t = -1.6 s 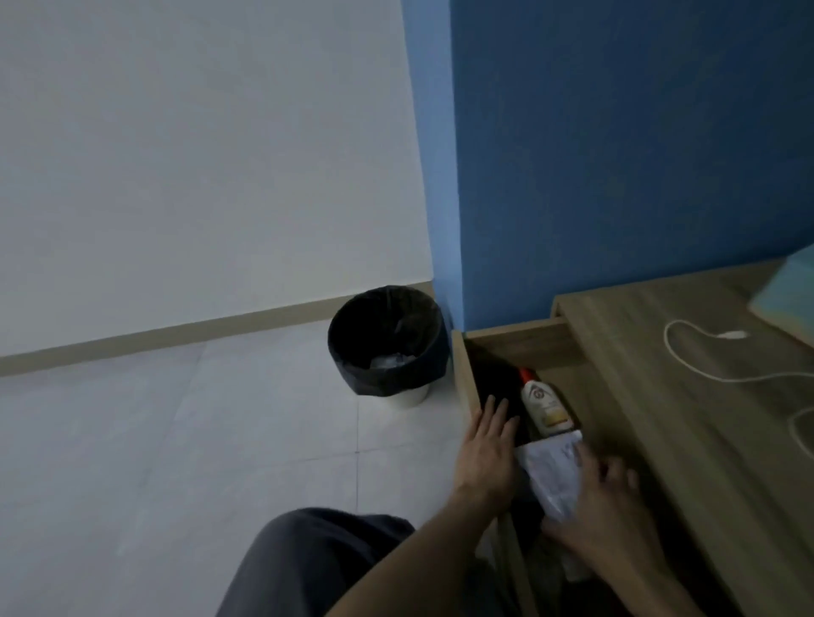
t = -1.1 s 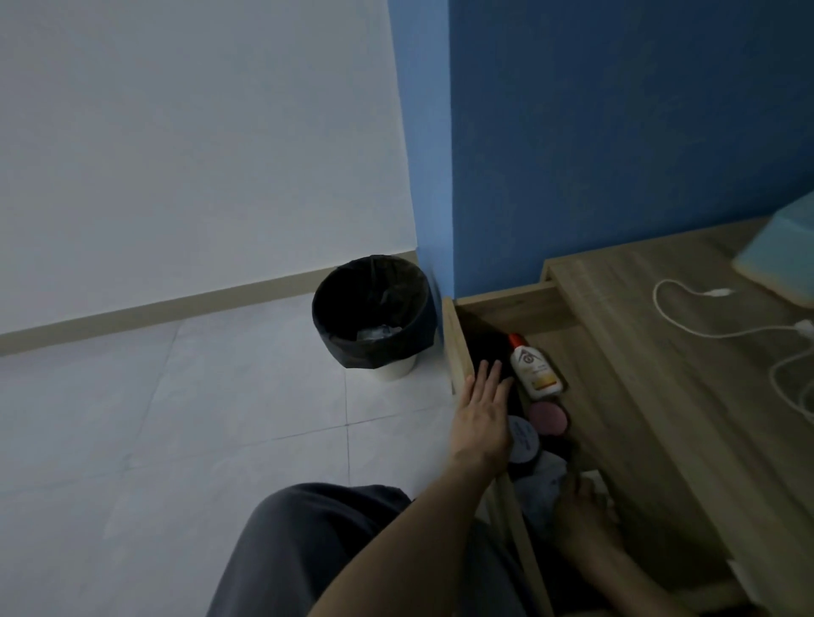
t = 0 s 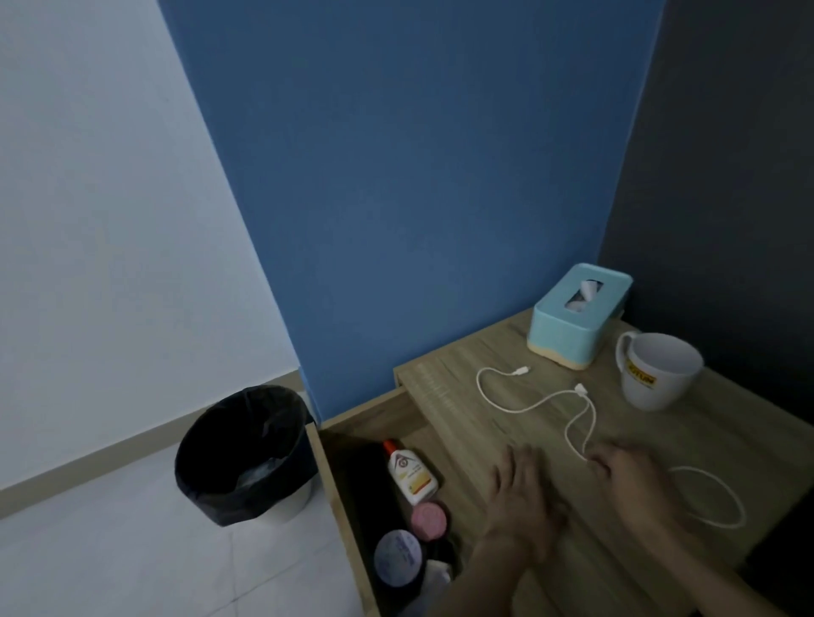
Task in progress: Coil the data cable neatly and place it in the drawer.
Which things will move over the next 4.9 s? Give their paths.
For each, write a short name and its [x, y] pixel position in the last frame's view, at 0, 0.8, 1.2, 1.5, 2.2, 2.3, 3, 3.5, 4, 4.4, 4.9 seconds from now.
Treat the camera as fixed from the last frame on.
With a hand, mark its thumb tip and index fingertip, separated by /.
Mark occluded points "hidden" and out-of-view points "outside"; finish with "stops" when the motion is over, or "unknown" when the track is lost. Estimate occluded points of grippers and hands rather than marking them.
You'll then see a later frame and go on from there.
white data cable: [586, 452] outside hidden hidden hidden hidden hidden hidden hidden hidden hidden
left hand: [562, 495]/[537, 449] [571, 60]/[610, 132] unknown
right hand: [595, 467]/[588, 464] outside unknown

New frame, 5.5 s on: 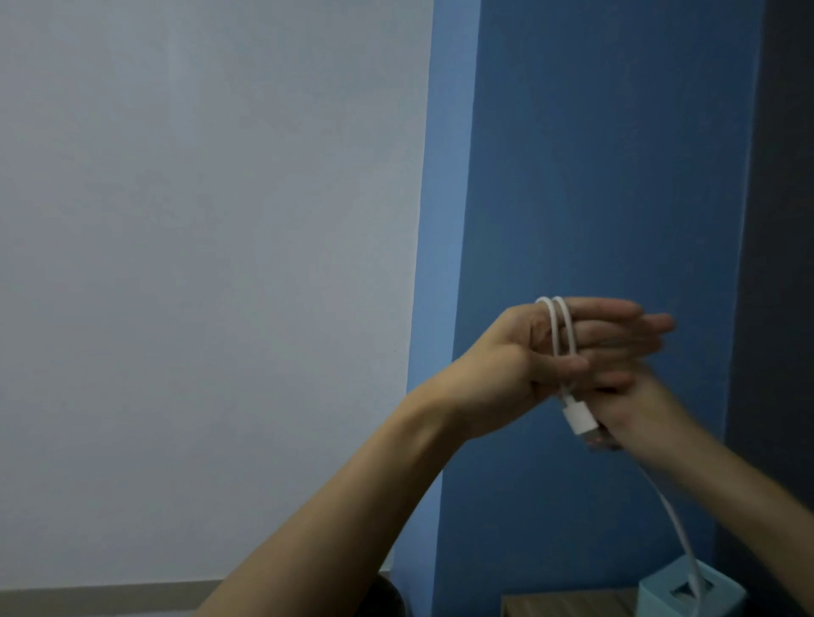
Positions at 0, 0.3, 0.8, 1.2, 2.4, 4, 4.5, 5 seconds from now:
white data cable: [563, 333] [538, 325] [581, 365] [616, 392] [578, 349] [589, 386] [537, 338] [584, 381]
left hand: [583, 369]/[642, 319] [550, 364]/[599, 308] [584, 411]/[641, 394] [627, 453]/[692, 432] [600, 391]/[650, 318] [605, 418]/[671, 402] [561, 374]/[598, 332] [603, 407]/[660, 417]
right hand: [600, 407]/[594, 426] [561, 416]/[558, 432] [614, 386]/[649, 394] [611, 329]/[614, 323] [614, 373]/[620, 375] unknown

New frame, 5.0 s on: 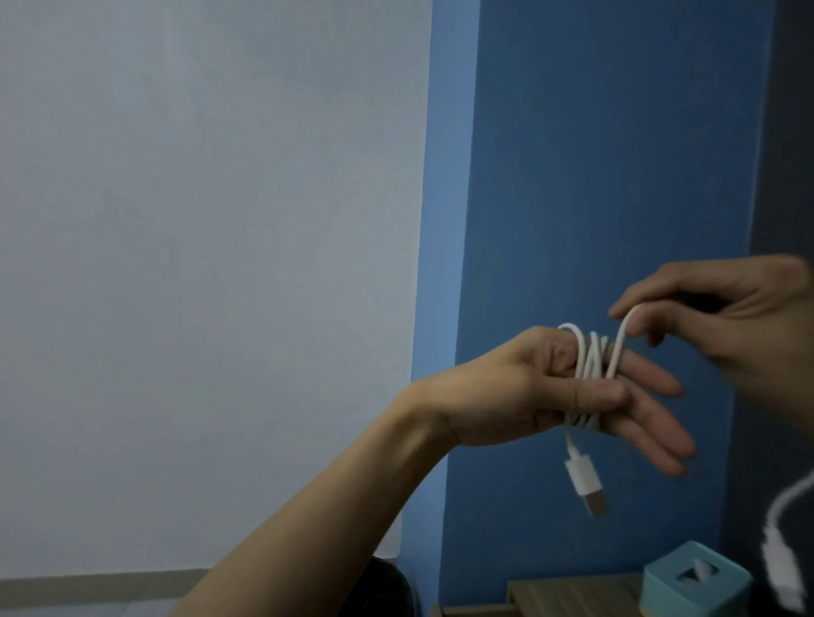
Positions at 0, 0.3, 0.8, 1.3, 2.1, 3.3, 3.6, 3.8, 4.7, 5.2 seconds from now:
white data cable: [594, 363] [593, 356] [536, 333] [586, 381] [592, 368] [596, 357] [580, 363] [580, 370] [568, 384] [559, 387]
left hand: [613, 389]/[671, 398] [607, 386]/[667, 338] [552, 357]/[585, 323] [598, 409]/[643, 418] [612, 389]/[651, 412] [569, 393]/[589, 382] [565, 385]/[574, 393] [564, 367]/[546, 361] [546, 385]/[551, 374] [531, 383]/[549, 389]
right hand: [610, 329]/[612, 331] [621, 371]/[576, 371] [583, 414]/[591, 455] [628, 303]/[599, 320] [647, 370]/[551, 341] [623, 330]/[605, 326] [609, 341]/[587, 343] [607, 339]/[575, 342] [551, 395]/[569, 382] [556, 362]/[532, 361]

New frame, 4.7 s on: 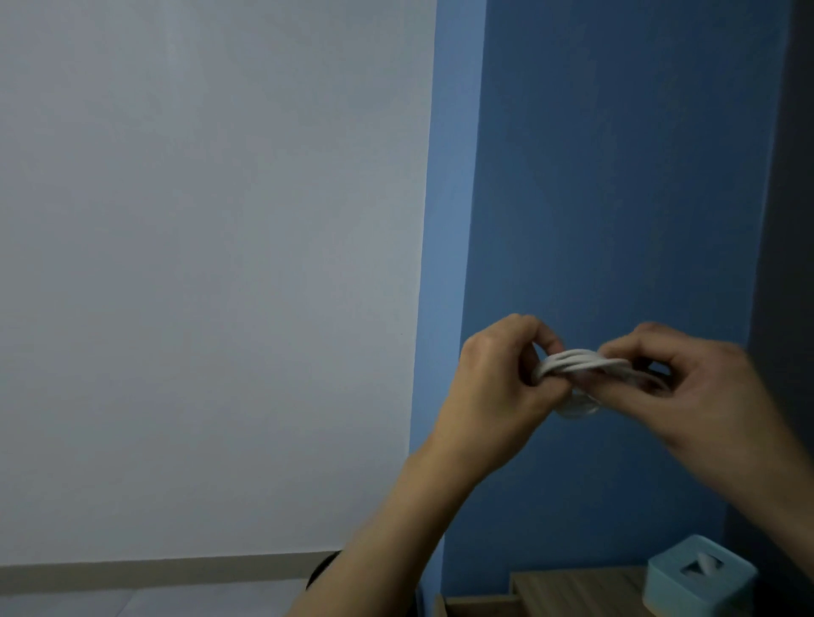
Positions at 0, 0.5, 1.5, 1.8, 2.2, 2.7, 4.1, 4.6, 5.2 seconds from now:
white data cable: [580, 373] [570, 377] [549, 381] [562, 363] [556, 372] [556, 376] [545, 366] [533, 368] [526, 379]
left hand: [555, 374]/[562, 363] [540, 372]/[558, 379] [490, 376]/[514, 379] [519, 358]/[534, 356] [496, 363]/[519, 377] [548, 370]/[522, 424] [521, 321]/[554, 334] [512, 328]/[527, 342] [493, 360]/[520, 355]
right hand: [563, 384]/[581, 371] [568, 349]/[543, 348] [537, 351]/[528, 366] [553, 328]/[533, 332] [543, 343]/[537, 358] [550, 350]/[556, 368] [605, 420]/[568, 393] [576, 395]/[528, 374] [531, 376]/[543, 354]

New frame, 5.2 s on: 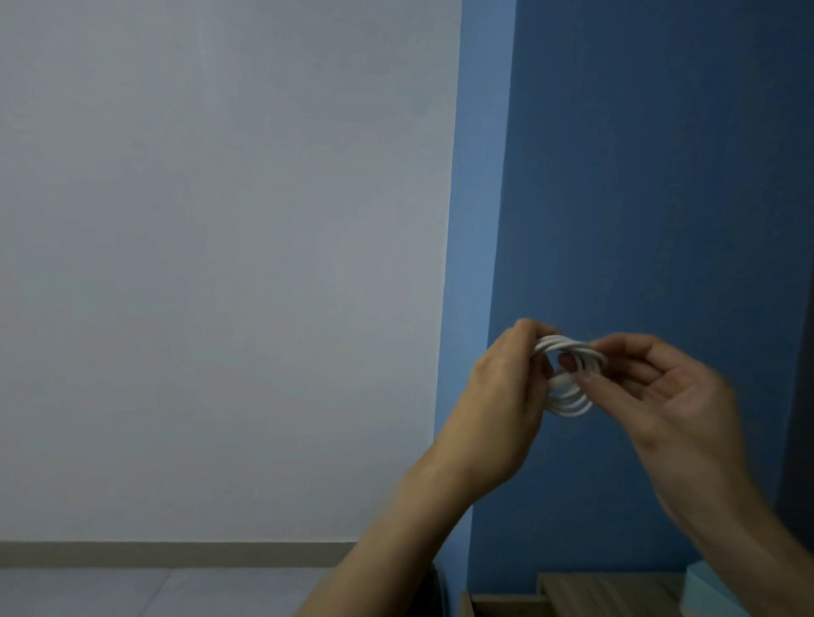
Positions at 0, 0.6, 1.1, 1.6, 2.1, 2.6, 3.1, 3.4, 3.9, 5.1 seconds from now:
white data cable: [567, 375] [537, 364] [547, 359] [574, 368] [576, 372] [569, 384] [580, 361] [559, 371] [534, 381] [547, 391]
left hand: [530, 355]/[559, 349] [512, 340]/[545, 339] [528, 334]/[550, 341] [545, 342]/[568, 347] [551, 343]/[569, 345] [531, 380]/[546, 368] [499, 400]/[519, 370] [525, 385]/[537, 366] [523, 372]/[510, 350] [516, 382]/[518, 396]
right hand: [573, 371]/[586, 349] [523, 396]/[522, 361] [552, 361]/[551, 361] [672, 362]/[632, 350] [592, 345]/[564, 339] [583, 373]/[573, 383] [592, 349]/[589, 354] [567, 365]/[560, 364] [553, 384]/[535, 382] [577, 424]/[554, 399]

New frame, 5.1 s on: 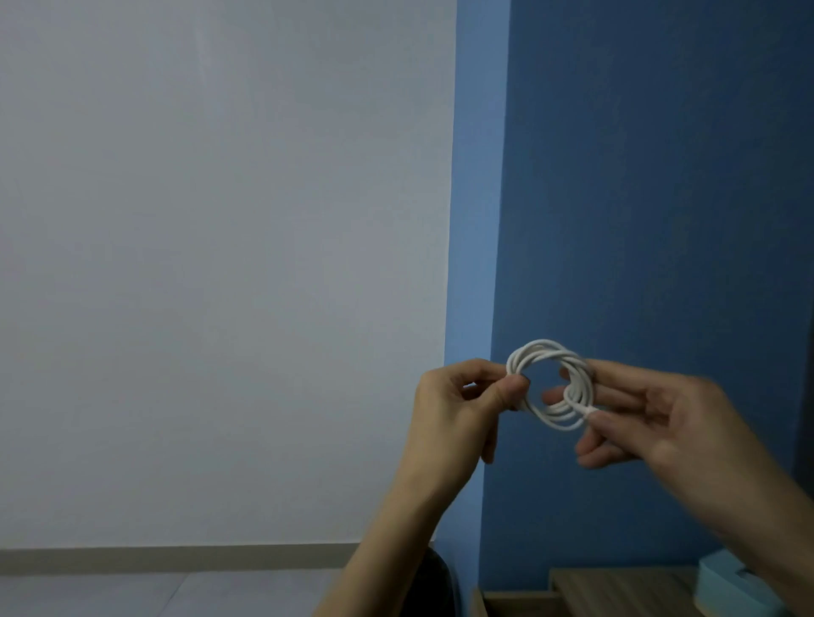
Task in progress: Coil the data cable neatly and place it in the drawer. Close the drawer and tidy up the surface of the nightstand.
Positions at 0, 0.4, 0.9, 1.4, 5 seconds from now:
white data cable: [551, 384] [559, 390] [553, 418] [569, 469] hidden
left hand: [520, 376]/[522, 390] [542, 391]/[534, 399] [528, 407]/[529, 418] [528, 430]/[577, 452] [695, 594]/[670, 538]
right hand: [582, 416]/[557, 391] [574, 402]/[556, 390] [588, 427]/[552, 401] [605, 507]/[562, 474] outside

